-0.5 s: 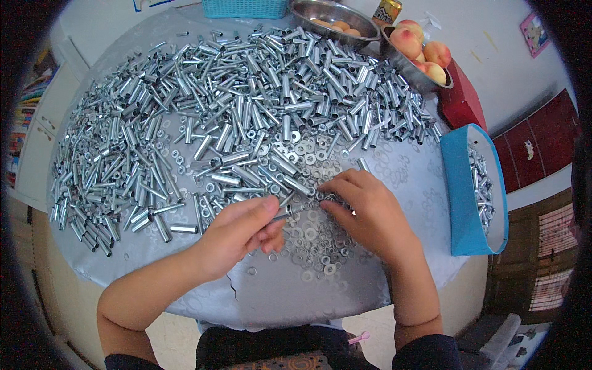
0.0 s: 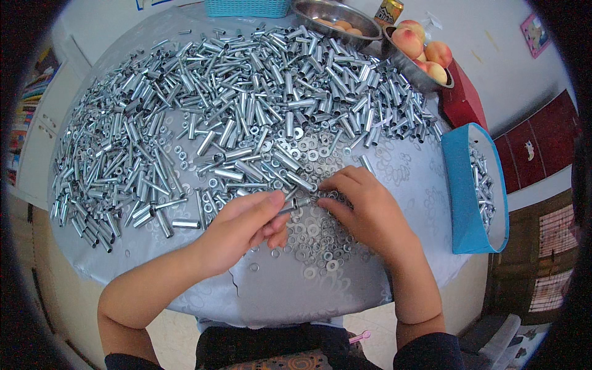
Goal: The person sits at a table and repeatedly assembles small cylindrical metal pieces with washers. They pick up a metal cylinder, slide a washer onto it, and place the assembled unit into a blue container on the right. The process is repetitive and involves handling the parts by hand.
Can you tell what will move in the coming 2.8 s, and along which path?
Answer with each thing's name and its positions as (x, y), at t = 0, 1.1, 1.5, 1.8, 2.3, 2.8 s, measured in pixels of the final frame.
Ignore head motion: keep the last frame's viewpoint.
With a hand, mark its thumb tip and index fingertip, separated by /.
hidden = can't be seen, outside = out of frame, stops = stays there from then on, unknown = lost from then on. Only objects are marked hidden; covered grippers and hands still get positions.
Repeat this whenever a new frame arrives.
metal sleeve anchor bolt with washer: (289, 208) (293, 212) (295, 215) (294, 216) (296, 217) (297, 223)
small metal hex nut: (320, 195) (317, 207) (318, 210) (314, 213) (312, 216) (307, 224)
left hand: (275, 191)/(276, 226) (281, 199)/(282, 230) (282, 199)/(283, 232) (281, 200)/(284, 232) (285, 207)/(288, 232) (290, 210)/(289, 238)
right hand: (328, 204)/(331, 190) (324, 215)/(319, 194) (321, 221)/(324, 179) (320, 224)/(323, 184) (318, 226)/(317, 191) (311, 238)/(307, 198)

